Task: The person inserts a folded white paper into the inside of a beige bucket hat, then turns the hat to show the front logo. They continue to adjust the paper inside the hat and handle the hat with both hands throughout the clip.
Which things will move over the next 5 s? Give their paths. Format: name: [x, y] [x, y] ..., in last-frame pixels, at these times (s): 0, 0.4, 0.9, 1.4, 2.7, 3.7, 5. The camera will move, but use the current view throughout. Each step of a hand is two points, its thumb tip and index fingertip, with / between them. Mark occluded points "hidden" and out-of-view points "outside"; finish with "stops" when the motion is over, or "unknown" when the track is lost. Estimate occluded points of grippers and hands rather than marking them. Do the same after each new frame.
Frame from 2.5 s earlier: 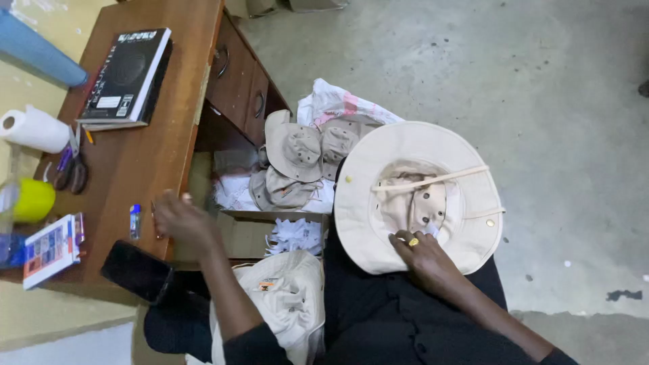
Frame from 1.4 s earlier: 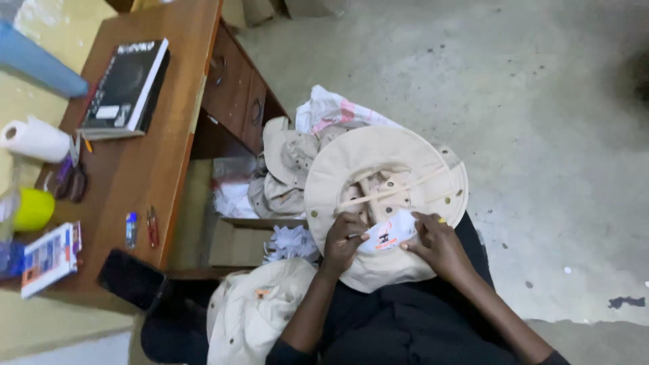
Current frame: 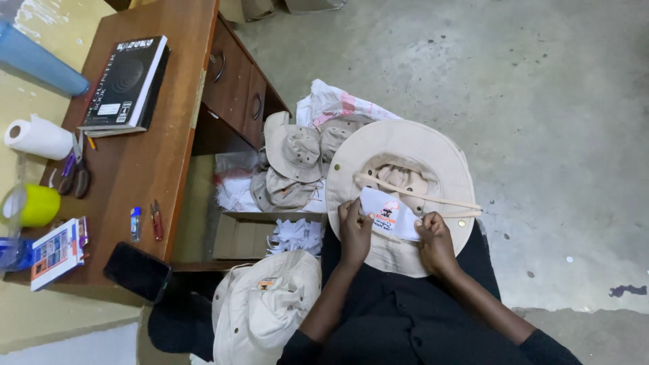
white paper sheet: [390, 216] [387, 219] [399, 225] [398, 227] [397, 225] [391, 228] [408, 249]
left hand: [370, 215]/[360, 199] [386, 227]/[387, 224] [371, 207]/[369, 209] [368, 207]/[363, 206] [396, 233]/[395, 226] [389, 220]/[386, 207] [387, 233]/[386, 227]
right hand: [418, 220]/[428, 225] [395, 224]/[389, 208] [369, 192]/[377, 197] [369, 194]/[372, 204] [357, 196]/[360, 197] [390, 217]/[390, 207] [398, 226]/[394, 218]

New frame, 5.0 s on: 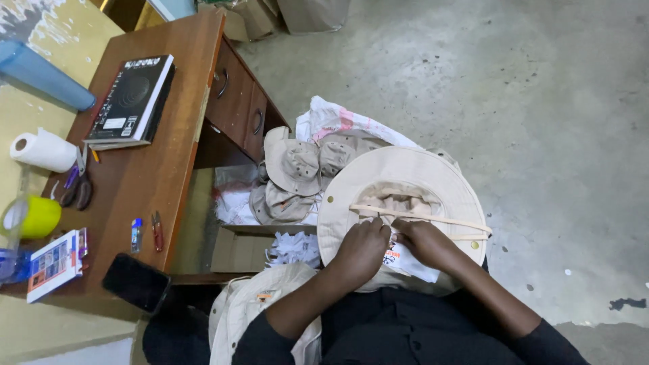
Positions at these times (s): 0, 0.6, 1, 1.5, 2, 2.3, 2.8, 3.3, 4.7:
beige bucket hat with chin cord: [402, 219] [415, 235] [427, 219] [414, 230] [417, 229] [422, 230] [426, 232] [422, 233] [398, 224]
white paper sheet: [406, 258] [415, 257] [410, 231] [407, 240] [410, 250] [411, 246] [414, 241] [413, 235] [392, 240]
left hand: [385, 242]/[384, 236] [405, 263]/[398, 259] [367, 236]/[386, 217] [390, 225]/[385, 212] [398, 239]/[399, 231] [397, 248]/[392, 226] [399, 236]/[398, 231] [408, 246]/[403, 250] [384, 227]/[382, 215]
right hand: [396, 235]/[392, 228] [415, 239]/[409, 242] [423, 223]/[421, 213] [411, 221]/[407, 228] [407, 228]/[409, 232] [414, 227]/[414, 236] [415, 226]/[418, 230] [423, 218]/[419, 228] [401, 222]/[392, 220]

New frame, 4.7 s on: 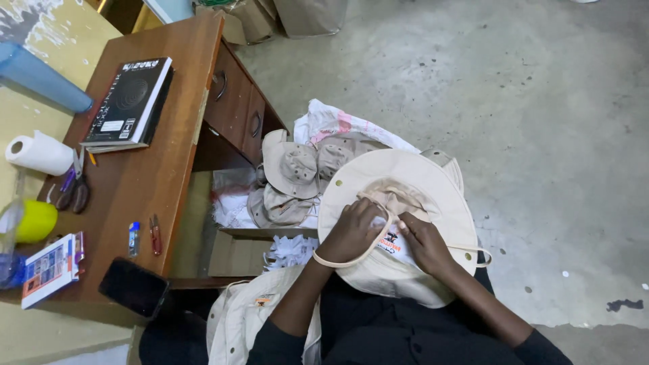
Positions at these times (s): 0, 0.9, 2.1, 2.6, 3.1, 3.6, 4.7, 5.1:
beige bucket hat with chin cord: [398, 226] [405, 237] [412, 227] [407, 226] [402, 228] [402, 225] [398, 229] [397, 229]
white paper sheet: [391, 241] [398, 256] [403, 239] [402, 245] [405, 241] [403, 228] [397, 240] [396, 244]
left hand: [383, 229]/[382, 217] [398, 243]/[387, 241] [393, 233]/[387, 237] [405, 239]/[396, 226] [398, 223]/[393, 225] [395, 212]/[391, 215] [399, 213]/[400, 218] [414, 218]/[412, 215]
right hand: [400, 223]/[392, 222] [401, 234]/[392, 232] [413, 233]/[405, 220] [410, 229]/[406, 229] [408, 230]/[411, 187] [419, 217]/[427, 187] [422, 221]/[417, 216] [424, 213]/[415, 212]

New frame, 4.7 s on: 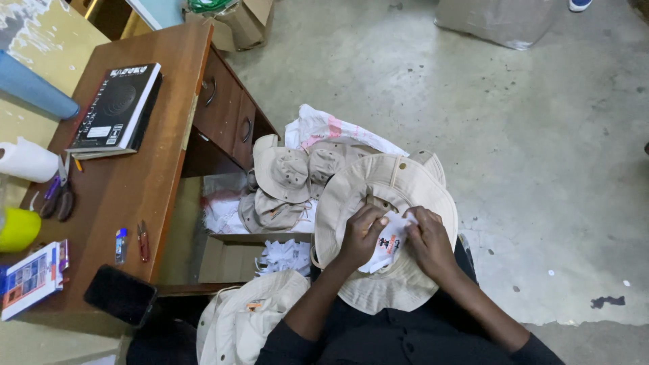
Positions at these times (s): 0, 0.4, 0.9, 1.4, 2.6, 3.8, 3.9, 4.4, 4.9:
beige bucket hat with chin cord: [386, 231] [385, 232] [383, 234] [382, 234] [390, 231] [390, 213] [392, 212] [381, 217] [385, 208]
white paper sheet: [386, 242] [385, 246] [364, 244] [381, 258] [389, 249] [369, 230] [379, 232] [378, 248] [384, 228]
left hand: [387, 215]/[388, 220] [402, 220]/[400, 217] [355, 193]/[358, 200] [393, 218]/[393, 226] [388, 245]/[390, 238] [352, 216]/[363, 207] [371, 223]/[366, 212] [381, 264]/[372, 267] [372, 236]/[373, 230]
right hand: [410, 223]/[405, 218] [412, 215]/[403, 214] [396, 253]/[389, 256] [389, 249]/[403, 249] [391, 233]/[390, 239] [390, 213]/[392, 218] [385, 215]/[388, 217] [378, 220]/[378, 225] [382, 207]/[381, 208]

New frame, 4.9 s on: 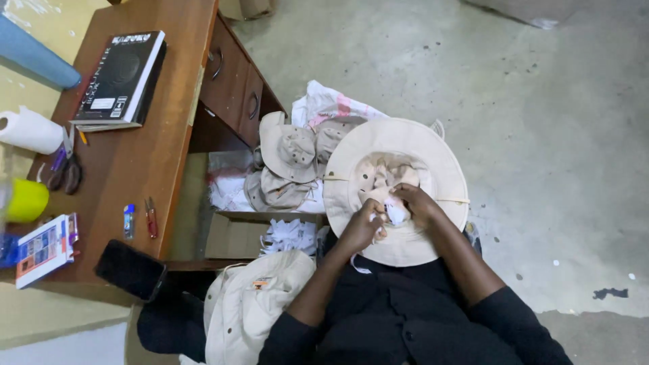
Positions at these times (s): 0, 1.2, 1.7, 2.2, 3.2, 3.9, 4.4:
beige bucket hat with chin cord: [396, 192] [396, 193] [396, 196] [395, 199] [394, 200] [395, 200] [396, 211]
white paper sheet: [393, 212] [389, 221] [386, 217] [370, 214] [399, 225] [404, 215] [435, 180]
left hand: [382, 219]/[383, 213] [386, 215]/[384, 225] [371, 210]/[377, 215] [343, 201]/[350, 206] [402, 232]/[403, 219] [410, 226]/[404, 227] [410, 267]/[407, 262]
right hand: [392, 191]/[392, 191] [399, 218]/[398, 220] [402, 217]/[405, 231] [391, 217]/[402, 232] [408, 223]/[405, 221] [407, 210]/[406, 217] [440, 162]/[437, 169]

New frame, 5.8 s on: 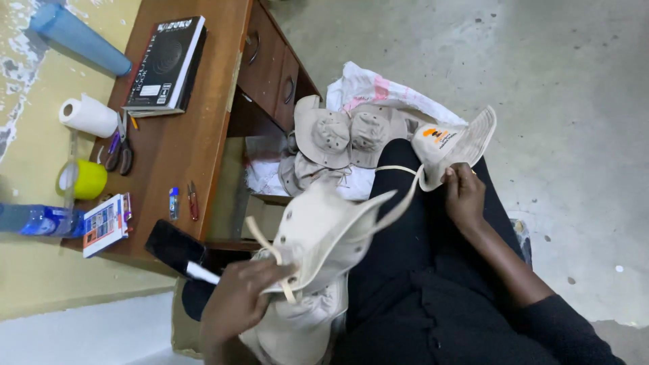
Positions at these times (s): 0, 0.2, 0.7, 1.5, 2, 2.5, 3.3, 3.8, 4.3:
beige bucket hat with chin cord: [322, 238] [306, 279] [288, 288] stops
beige bucket hat with orange logo: [451, 147] [447, 149] [447, 147] [454, 146] [458, 130] [455, 194] [461, 211] [472, 214] [468, 211]
red thread snips: [193, 202] [193, 202] [193, 202] [193, 202] [193, 202] [193, 202] [193, 202] [242, 199] [297, 195]
left hand: [258, 293]/[296, 268] [321, 330]/[319, 323] [351, 262]/[353, 246] [310, 206]/[293, 205] [349, 149]/[350, 149] [395, 190]/[400, 176] [473, 257]/[481, 233] [221, 197]/[203, 189] [298, 204]/[308, 206]
right hand: [451, 169]/[447, 177] [443, 175]/[441, 185] [397, 212]/[392, 217] [443, 191]/[430, 180] [464, 179]/[454, 174] [633, 235]/[600, 229] [474, 237]/[471, 211] [491, 248]/[482, 221] [474, 228]/[466, 212]

